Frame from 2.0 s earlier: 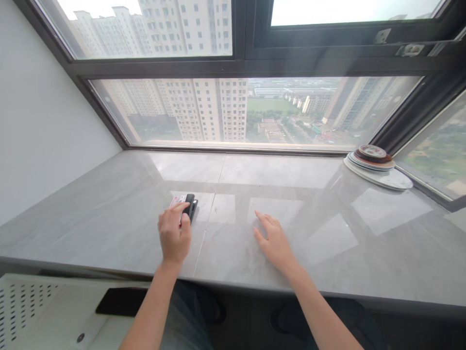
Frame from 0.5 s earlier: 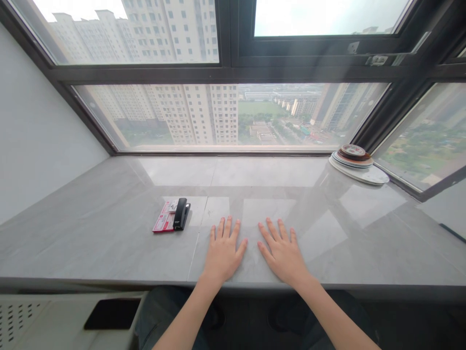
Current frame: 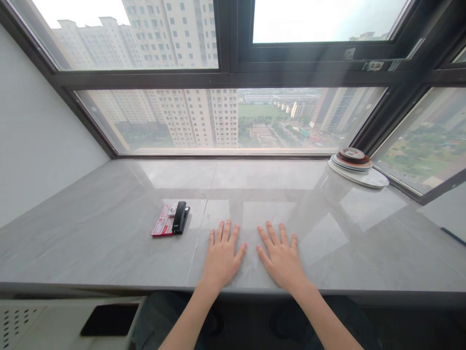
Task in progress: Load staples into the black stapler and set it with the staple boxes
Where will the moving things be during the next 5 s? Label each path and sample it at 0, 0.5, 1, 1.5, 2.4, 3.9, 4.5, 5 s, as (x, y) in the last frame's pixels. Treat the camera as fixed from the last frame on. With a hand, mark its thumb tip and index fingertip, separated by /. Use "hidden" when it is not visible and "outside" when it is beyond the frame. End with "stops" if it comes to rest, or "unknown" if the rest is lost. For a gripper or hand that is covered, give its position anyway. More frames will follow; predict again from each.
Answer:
black stapler: (181, 218) (181, 218) (181, 218) (181, 218) (181, 218) (181, 218) (179, 216) (218, 210)

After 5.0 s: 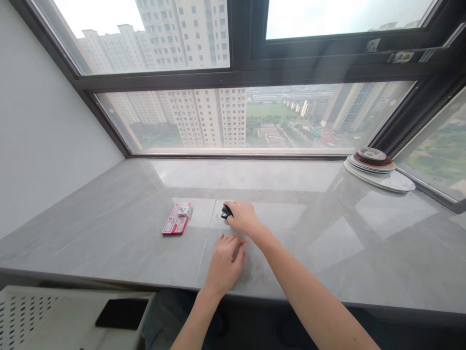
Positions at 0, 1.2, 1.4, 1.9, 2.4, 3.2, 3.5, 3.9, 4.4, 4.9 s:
black stapler: (227, 211) (261, 220) (261, 220) (261, 220) (261, 220) (261, 220) (261, 220) (261, 220) (276, 239) (275, 238)
pink staple box: (179, 226) (183, 223) (198, 224) (211, 241) (266, 251) (258, 255) (262, 258) (267, 265) stops
left hand: (242, 245)/(250, 243) (200, 234)/(189, 222) (198, 244)/(196, 238) (213, 243)/(213, 235) (255, 257)/(257, 242) (254, 258)/(255, 242) (249, 244)/(253, 239) (237, 228)/(235, 218) (254, 248)/(252, 241) (254, 247)/(251, 240)
right hand: (233, 216)/(226, 207) (304, 243)/(307, 230) (283, 254)/(277, 249) (275, 253)/(270, 253) (272, 245)/(278, 256) (271, 246)/(270, 249) (272, 259)/(267, 251) (259, 254)/(257, 251) (259, 239)/(256, 241) (265, 240)/(267, 245)

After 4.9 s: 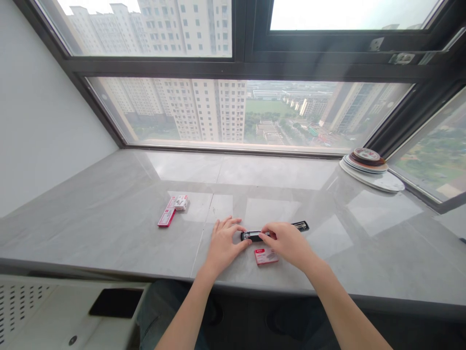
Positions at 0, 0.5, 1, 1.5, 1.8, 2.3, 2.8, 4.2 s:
black stapler: (271, 231) (273, 231) (272, 231) (261, 231) (253, 231) (273, 226) (256, 232) (256, 232)
pink staple box: (266, 256) (266, 256) (266, 256) (266, 256) (266, 256) (254, 250) (249, 236) (244, 244)
pink staple box: (166, 219) (166, 219) (166, 219) (166, 219) (166, 219) (166, 219) (166, 219) (220, 232)
left hand: (250, 240)/(247, 234) (249, 240)/(247, 234) (248, 240)/(246, 233) (249, 240)/(247, 233) (247, 239)/(246, 231) (242, 257)/(264, 243) (243, 248)/(253, 221) (222, 241)/(222, 224)
right hand: (261, 233)/(263, 238) (291, 239)/(287, 240) (271, 239)/(268, 239) (267, 227)/(271, 223) (256, 237)/(255, 232) (271, 219)/(273, 221) (258, 228)/(255, 225) (258, 229)/(257, 225)

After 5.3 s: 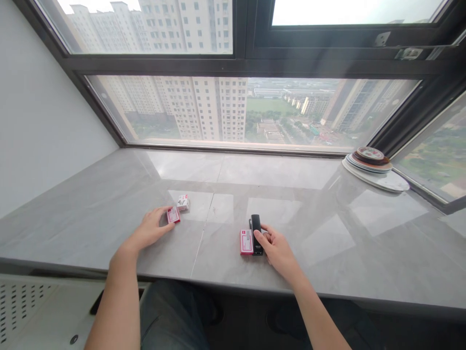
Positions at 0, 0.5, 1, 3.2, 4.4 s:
black stapler: (256, 234) (257, 235) (344, 221) stops
pink staple box: (173, 215) (248, 240) (335, 226) stops
small white patterned box: (183, 202) (183, 202) (185, 202) (328, 209) (324, 209)
left hand: (176, 223)/(175, 209) (249, 254)/(253, 231) (188, 199)/(186, 200) (319, 211)/(306, 204) (244, 242)/(245, 223)

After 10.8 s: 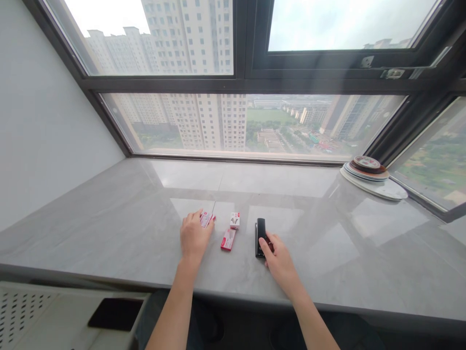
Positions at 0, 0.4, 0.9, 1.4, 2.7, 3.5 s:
black stapler: (261, 237) (260, 239) (261, 236) (249, 230) (267, 232) (266, 233)
pink staple box: (228, 243) (228, 243) (241, 249) (247, 254) stops
left hand: (209, 221)/(203, 211) (217, 236)/(215, 228) (242, 252)/(238, 241) (249, 263)/(248, 242) (244, 259)/(246, 245) (243, 259)/(242, 249)
right hand: (263, 239)/(259, 235) (260, 240)/(263, 229) (270, 242)/(266, 231) (246, 227)/(252, 224) (254, 233)/(251, 237) (254, 256)/(252, 258)

